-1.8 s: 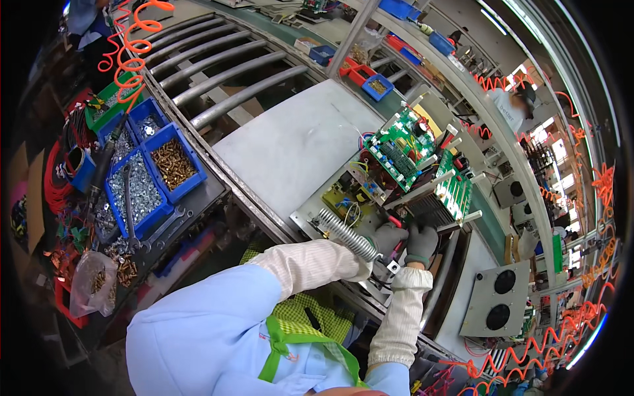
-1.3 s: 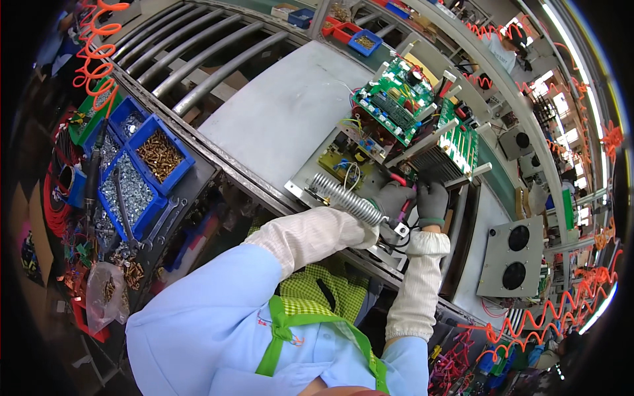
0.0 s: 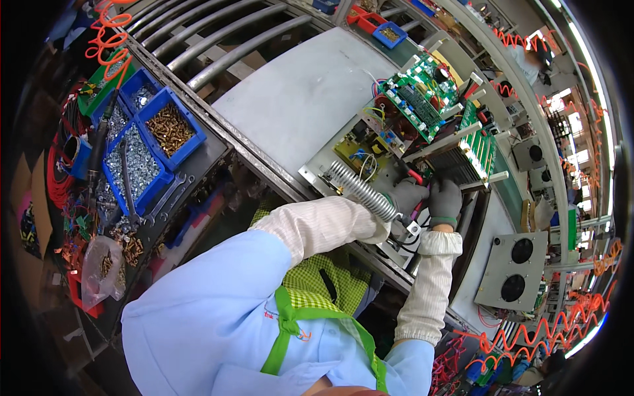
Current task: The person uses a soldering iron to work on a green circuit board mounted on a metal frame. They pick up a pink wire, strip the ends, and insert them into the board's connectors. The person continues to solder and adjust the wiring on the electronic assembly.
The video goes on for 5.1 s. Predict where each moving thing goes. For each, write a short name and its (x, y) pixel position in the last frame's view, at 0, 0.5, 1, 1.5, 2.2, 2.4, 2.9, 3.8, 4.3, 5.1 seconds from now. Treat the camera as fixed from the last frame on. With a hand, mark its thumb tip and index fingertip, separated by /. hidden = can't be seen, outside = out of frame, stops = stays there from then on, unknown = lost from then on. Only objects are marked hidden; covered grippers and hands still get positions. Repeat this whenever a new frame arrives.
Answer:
left hand: (422, 201)/(424, 199) (422, 202)/(422, 198) (423, 238)/(423, 235) (404, 216)/(403, 209) (427, 182)/(428, 192) (426, 194)/(426, 198) (425, 189)/(430, 190) (427, 188)/(428, 191) stops
right hand: (435, 180)/(439, 182) (436, 184)/(442, 182) (424, 266)/(426, 260) (434, 244)/(439, 238) (439, 180)/(441, 180) (432, 177)/(438, 181) (433, 175)/(437, 174) (436, 181)/(439, 177) stops

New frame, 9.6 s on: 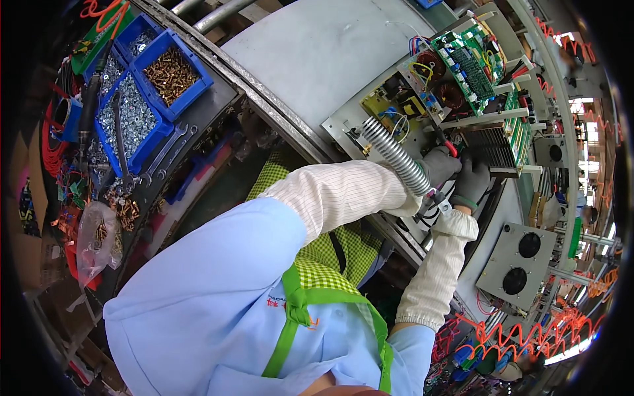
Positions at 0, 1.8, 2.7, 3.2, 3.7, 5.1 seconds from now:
red cable with purple-sleeved ends: hidden hidden hidden (445, 392) (489, 315) (447, 257)
left hand: (460, 164)/(459, 166) (454, 149)/(455, 155) (427, 299)/(454, 288) (415, 324)/(429, 320) (462, 316)/(472, 299) (460, 268)/(465, 266)
right hand: (468, 156)/(472, 152) (477, 198)/(487, 189) (438, 356)/(439, 357) outside (454, 316)/(461, 320) (455, 291)/(439, 277)

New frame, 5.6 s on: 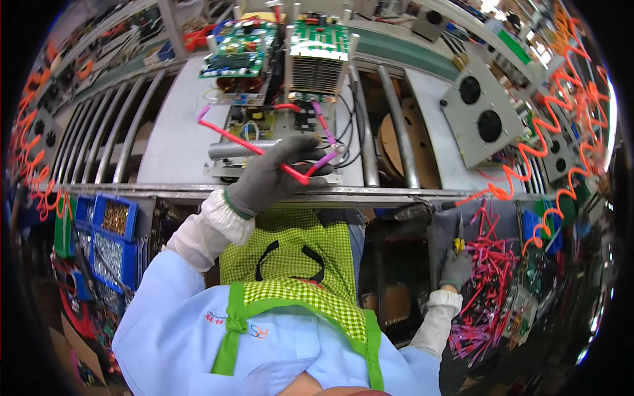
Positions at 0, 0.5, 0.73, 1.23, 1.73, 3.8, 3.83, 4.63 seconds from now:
red cable with purple-sleeved ends: (256, 149) (227, 151) (219, 163) (221, 175) (228, 188) (166, 172) stops
yellow-handled needle-nose pliers: (459, 245) (422, 229) (340, 221) (338, 215) (352, 214) hidden hidden hidden
left hand: (308, 165)/(318, 143) (271, 141)/(291, 163) (275, 160)/(289, 174) (281, 186)/(297, 199) (286, 197)/(303, 205) (107, 293)/(104, 287) (108, 291)/(106, 284) (105, 290)/(100, 283)
right hand: (453, 249)/(463, 253) (407, 238)/(409, 226) (333, 242)/(334, 224) (337, 234)/(339, 226) (354, 233)/(362, 230) (147, 239)/(143, 231) (143, 241)/(139, 233) (117, 254)/(114, 255)

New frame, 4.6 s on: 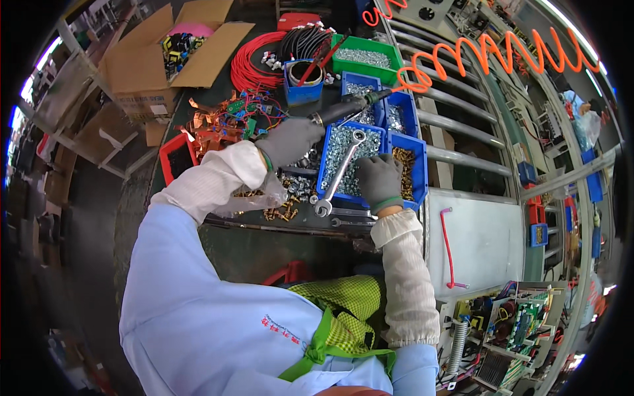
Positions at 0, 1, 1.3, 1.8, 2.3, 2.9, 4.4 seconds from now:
left hand: (314, 142)/(321, 133) (309, 138)/(321, 145) (245, 175)/(245, 176) (256, 185)/(246, 179) (248, 171)/(244, 168) (374, 297)/(384, 275) (452, 206)/(446, 199)
right hand: (361, 170)/(360, 163) (381, 180)/(390, 161) (388, 249)/(392, 234) (377, 271)/(380, 258) (368, 281)/(372, 268) (401, 275)/(377, 254) (399, 357)/(389, 352)

